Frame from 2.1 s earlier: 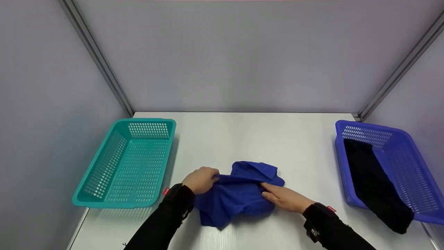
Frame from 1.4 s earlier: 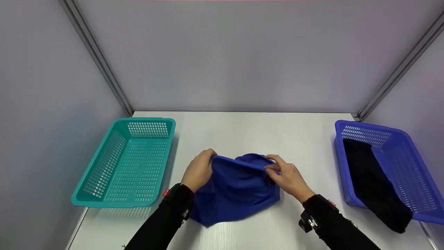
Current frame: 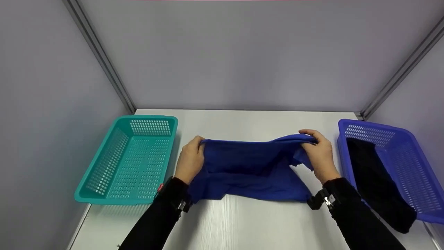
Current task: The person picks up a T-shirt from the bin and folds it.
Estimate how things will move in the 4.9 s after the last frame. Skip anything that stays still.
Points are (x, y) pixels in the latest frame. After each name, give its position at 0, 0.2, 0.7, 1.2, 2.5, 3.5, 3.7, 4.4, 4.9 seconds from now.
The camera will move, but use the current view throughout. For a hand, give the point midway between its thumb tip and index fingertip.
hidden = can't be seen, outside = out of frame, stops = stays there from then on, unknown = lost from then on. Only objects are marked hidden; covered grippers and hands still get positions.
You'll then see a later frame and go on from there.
blue T-shirt: (251, 169) (252, 172) (245, 179) (242, 172) (245, 169) (249, 163) stops
left hand: (204, 144) (211, 150) (246, 154) (227, 145) (199, 131) (212, 183) (208, 180) (198, 172) (185, 155)
right hand: (299, 136) (288, 136) (259, 150) (264, 175) (296, 190) (289, 186) (290, 187) (291, 188) (294, 190)

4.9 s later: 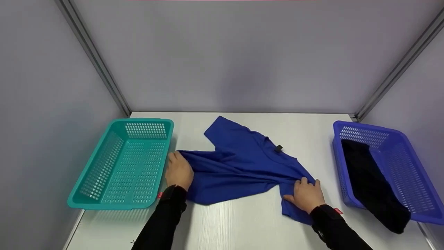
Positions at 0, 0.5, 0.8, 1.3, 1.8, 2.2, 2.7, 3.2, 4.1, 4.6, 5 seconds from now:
blue T-shirt: (247, 167) (250, 166) (250, 168) (250, 170) (262, 168) (267, 166) (251, 166) (260, 164) (246, 161) stops
left hand: (182, 158) (209, 178) (206, 188) (203, 187) (214, 182) (207, 186) (188, 185) (216, 192) (195, 182) (188, 186) (189, 190)
right hand: (290, 192) (292, 193) (292, 193) (276, 189) (286, 184) (286, 182) (274, 185) (289, 180) (282, 182) (288, 214) (298, 201)

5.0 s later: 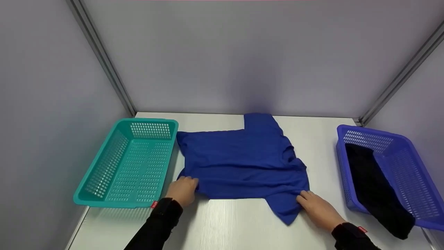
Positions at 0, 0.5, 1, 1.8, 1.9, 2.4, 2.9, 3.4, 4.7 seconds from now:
blue T-shirt: (248, 165) (250, 166) (249, 166) (250, 167) (252, 168) (255, 168) stops
left hand: (192, 190) (206, 195) (203, 194) (192, 197) (197, 194) (196, 192) (200, 183) (198, 189) (188, 189)
right hand: (301, 204) (302, 202) (299, 196) (304, 194) (305, 195) (312, 193) (314, 184) (314, 187) (308, 201)

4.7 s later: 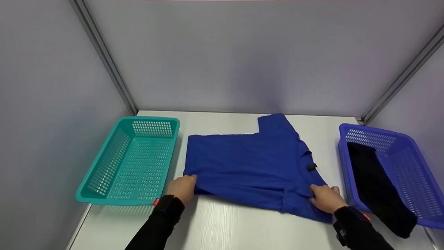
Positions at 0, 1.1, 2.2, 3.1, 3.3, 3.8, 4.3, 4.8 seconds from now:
blue T-shirt: (257, 169) (256, 166) (257, 164) (255, 162) (254, 162) (252, 163) (251, 175) (253, 180)
left hand: (190, 187) (188, 184) (188, 172) (185, 162) (190, 164) (202, 188) (202, 194) (199, 189)
right hand: (310, 200) (316, 170) (319, 144) (316, 140) (308, 154) (300, 189) (303, 193) (304, 193)

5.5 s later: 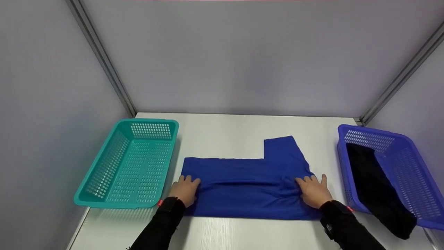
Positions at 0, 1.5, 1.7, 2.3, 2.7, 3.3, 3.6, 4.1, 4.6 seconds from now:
blue T-shirt: (253, 185) (253, 196) (254, 197) (254, 201) stops
right hand: (299, 188) (291, 188) (294, 181) (299, 183) (299, 186) (295, 186) (294, 178) (288, 189) (285, 198)

